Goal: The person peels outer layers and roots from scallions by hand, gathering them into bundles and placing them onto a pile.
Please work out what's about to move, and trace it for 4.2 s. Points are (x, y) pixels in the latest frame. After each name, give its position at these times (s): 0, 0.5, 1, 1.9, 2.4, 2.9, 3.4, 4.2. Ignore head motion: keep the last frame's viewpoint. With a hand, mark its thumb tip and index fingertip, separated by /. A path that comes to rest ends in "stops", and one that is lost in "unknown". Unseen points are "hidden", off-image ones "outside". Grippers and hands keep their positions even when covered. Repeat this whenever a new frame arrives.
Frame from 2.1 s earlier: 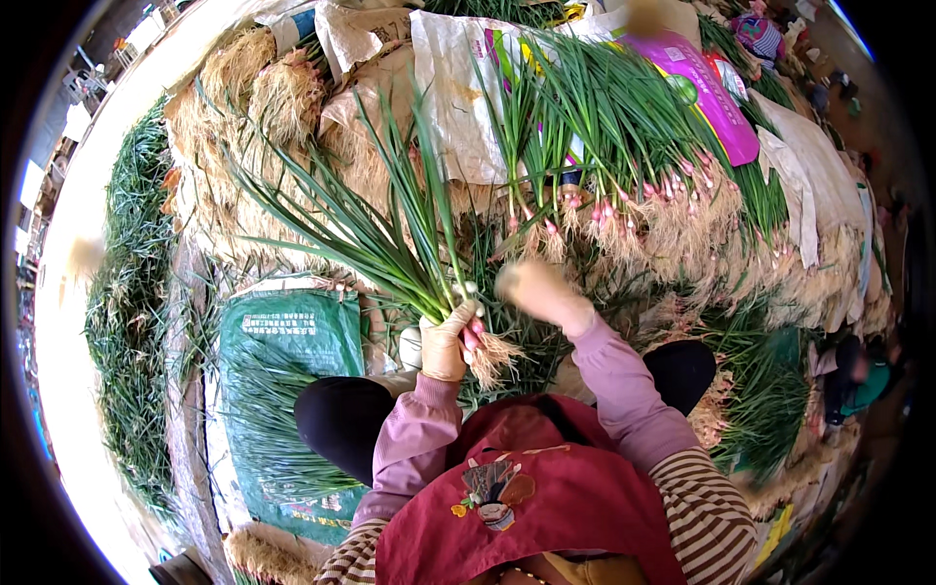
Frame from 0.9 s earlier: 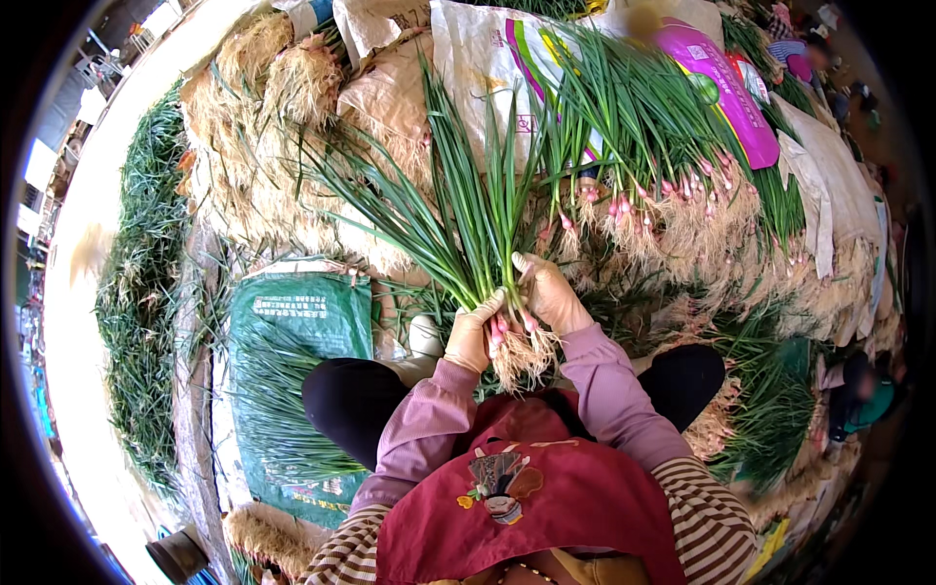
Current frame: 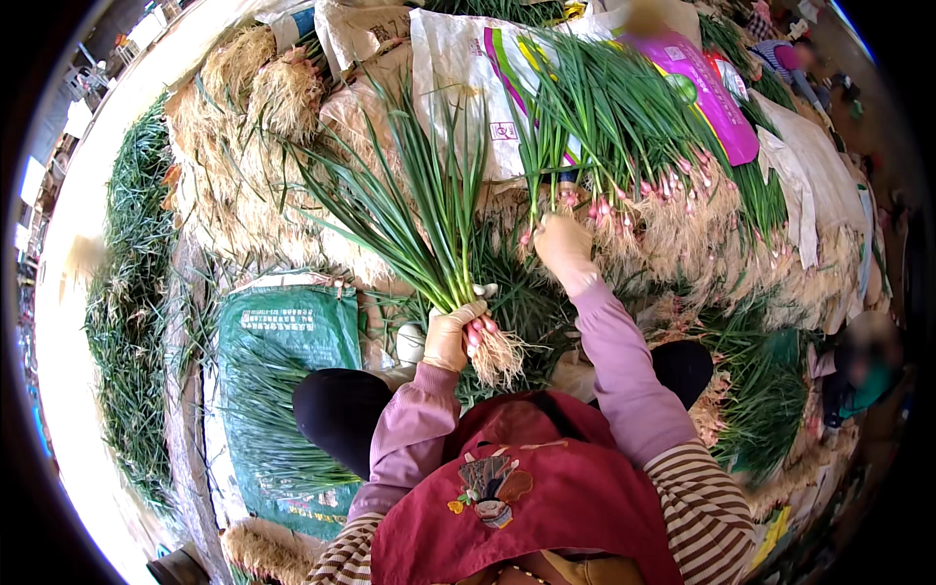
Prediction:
bundle of peeled scallions: (439, 256) (456, 261) (458, 262) (453, 263) (430, 256) (447, 265) (443, 258) (459, 257)
left hand: (482, 303)/(482, 288) (492, 300)/(500, 303) (495, 306)/(501, 313) (483, 308)/(484, 307) (483, 308)/(479, 290) (491, 302)/(496, 311) (485, 306)/(482, 297) (500, 308)/(508, 301)
right hand: (537, 230)/(546, 232) (508, 250)/(492, 259) (515, 289)/(503, 264) (522, 305)/(523, 303) (521, 244)/(523, 249) (491, 284)/(496, 293) (512, 287)/(519, 290) (516, 257)/(511, 269)

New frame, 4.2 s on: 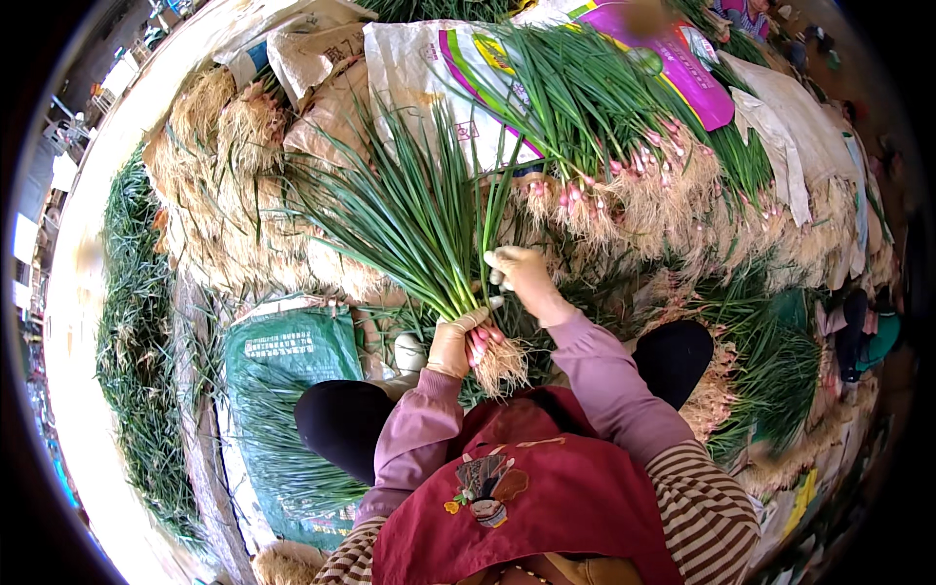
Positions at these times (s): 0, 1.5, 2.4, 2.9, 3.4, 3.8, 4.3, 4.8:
bundle of peeled scallions: (436, 263) (429, 260) (438, 261) (452, 261) (462, 269) (462, 267) (452, 269) (460, 267)
left hand: (482, 309)/(491, 301) (483, 311)/(484, 302) (485, 309)/(491, 292) (496, 310)/(503, 290) (503, 319)/(515, 318) (501, 324)/(512, 323) (498, 322)/(507, 318) (501, 318)/(511, 296)
right hand: (493, 256)/(490, 268) (545, 215)/(555, 213) (528, 220)/(537, 229) (514, 276)/(513, 284) (521, 264)/(512, 275) (515, 256)/(501, 270) (550, 238)/(561, 233) (525, 323)/(525, 332)

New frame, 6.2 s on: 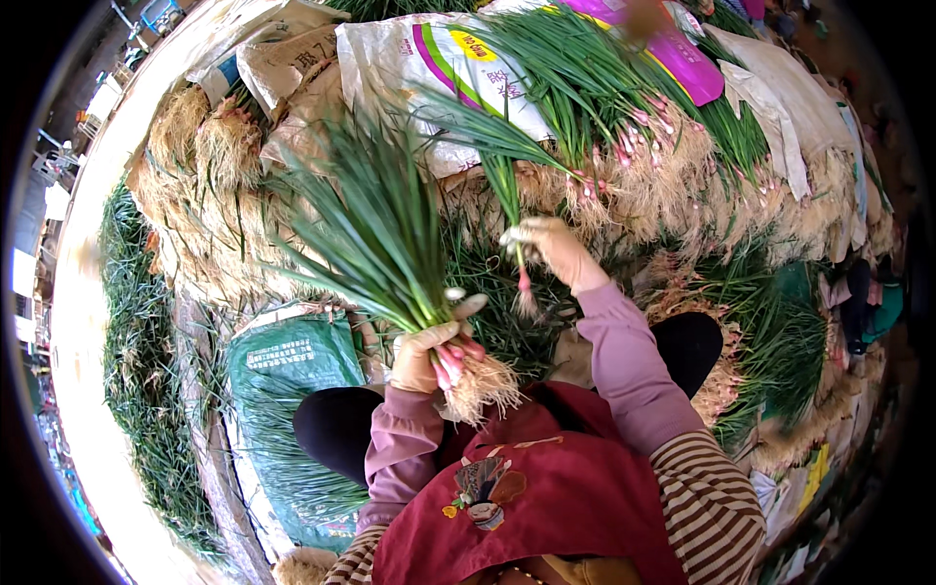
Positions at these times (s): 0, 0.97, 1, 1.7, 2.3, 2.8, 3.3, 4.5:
bundle of peeled scallions: (402, 278) (435, 264) (438, 264) (433, 267) (430, 266) (424, 269) (441, 268) (469, 259)
left hand: (454, 324)/(458, 293) (489, 312)/(496, 287) (490, 312)/(498, 286) (483, 310)/(498, 299) (474, 317)/(483, 295) (475, 326)/(478, 301) (490, 316)/(509, 315) (508, 306)/(527, 291)
right hand: (514, 230)/(505, 236) (561, 224)/(565, 223) (557, 232)/(558, 232) (530, 276)/(519, 282) (534, 315)/(534, 315) (482, 250)/(486, 252) (497, 292)/(508, 295) (539, 267)/(540, 278)

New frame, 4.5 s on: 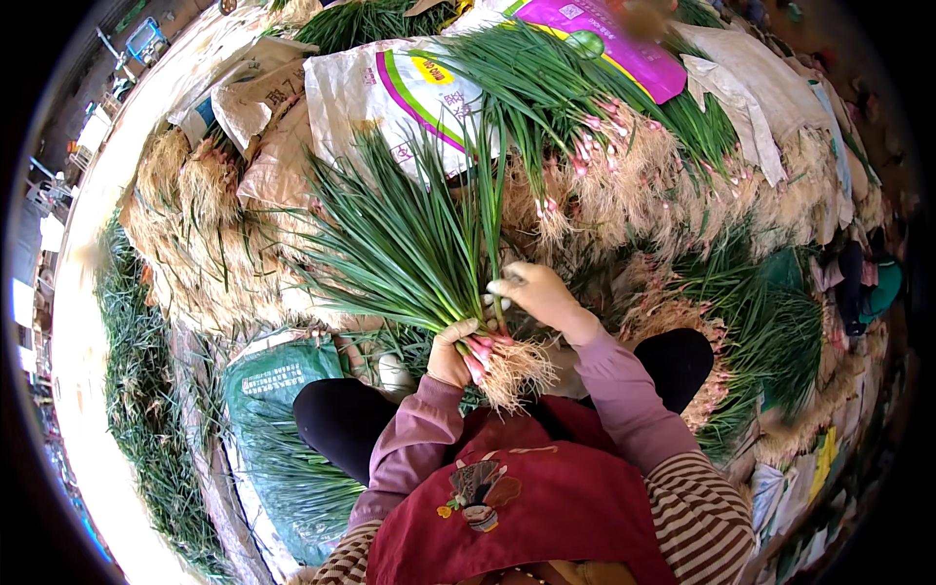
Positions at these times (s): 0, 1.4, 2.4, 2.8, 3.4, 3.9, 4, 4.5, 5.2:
bundle of peeled scallions: (431, 281) (418, 291) (413, 276) (426, 276) (423, 273) (431, 279) (432, 282) (419, 277) (435, 279)
left hand: (470, 322)/(491, 307) (451, 338)/(474, 311) (463, 325)/(478, 300) (471, 319)/(490, 320) (465, 328)/(481, 303) (466, 325)/(488, 300) (466, 328)/(487, 308) (468, 332)/(476, 303) (469, 321)/(487, 300)
right hand: (499, 282)/(502, 293) (474, 312)/(469, 314) (524, 165)/(539, 166) (494, 283)/(501, 285) (578, 176)/(584, 177) (499, 261)/(505, 273) (494, 268)/(497, 277) (547, 196)/(558, 197) (498, 250)/(493, 267)

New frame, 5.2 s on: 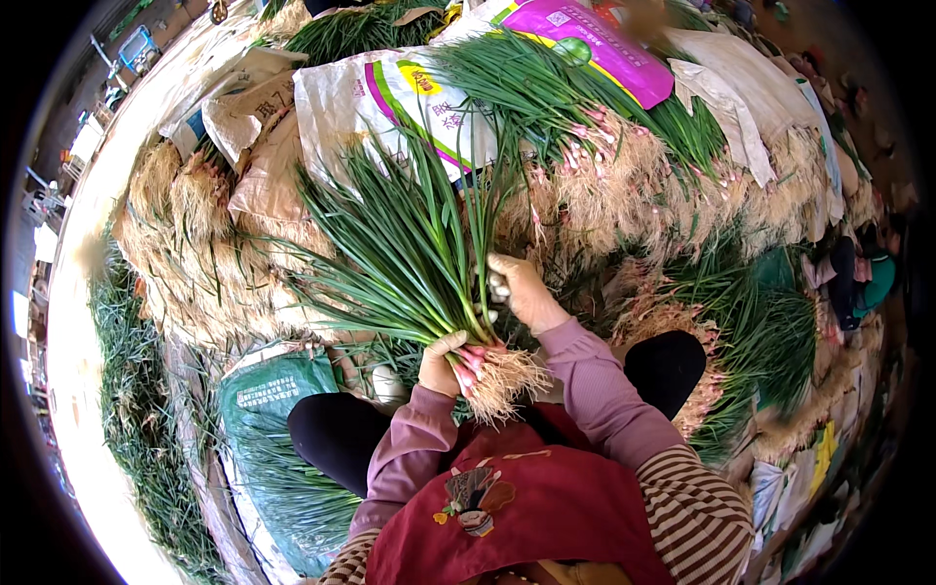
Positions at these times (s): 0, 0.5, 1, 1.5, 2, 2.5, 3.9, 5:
bundle of peeled scallions: (427, 290) (408, 286) (412, 292) (420, 290) (378, 316) (285, 410) (294, 468) (290, 452)
left hand: (462, 331)/(479, 310) (456, 340)/(465, 311) (462, 334)/(480, 307) (461, 340)/(480, 319) (451, 336)/(469, 314) (450, 335)/(457, 301) (358, 450)/(355, 454) (359, 451)/(355, 421)
right hand: (490, 260)/(484, 277) (540, 221)/(542, 223) (493, 288)/(497, 298) (497, 297)/(500, 293) (736, 300)/(737, 300) (475, 375)/(451, 358) (511, 335)/(511, 337) (531, 371)/(532, 371)

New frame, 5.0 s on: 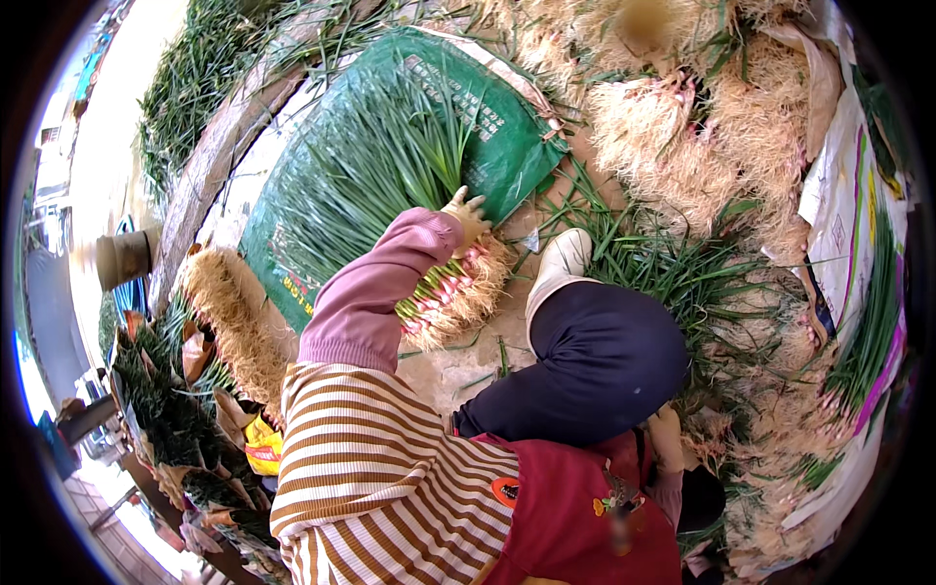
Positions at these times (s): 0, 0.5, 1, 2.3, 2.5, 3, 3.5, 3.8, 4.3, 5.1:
bundle of peeled scallions: (417, 197) (420, 196) (427, 193) (483, 267) stops
loose bunch of unpeeled scallions: (866, 333) (866, 333) (866, 333) (871, 351) (884, 340) (865, 322) stops
single scallion: hidden hidden hidden hidden hidden hidden (710, 302) (712, 308) (727, 371) (759, 299)
left hand: (456, 251)/(486, 223) (451, 254)/(456, 219) (489, 275)/(487, 223) (520, 152)/(527, 144) (638, 132)/(646, 117) (755, 363)/(761, 354) (689, 305)/(693, 299) (676, 365)/(679, 348) (705, 405)/(700, 413) (733, 355)/(740, 356)
right hand: (648, 409)/(644, 404) (640, 406)/(640, 401) (634, 410)/(633, 408) (838, 428)/(856, 430) (846, 402)/(869, 387) (811, 435)/(821, 425) (696, 328)/(693, 325) (704, 320)/(700, 317) (725, 382)/(707, 384) (837, 375)/(851, 371)

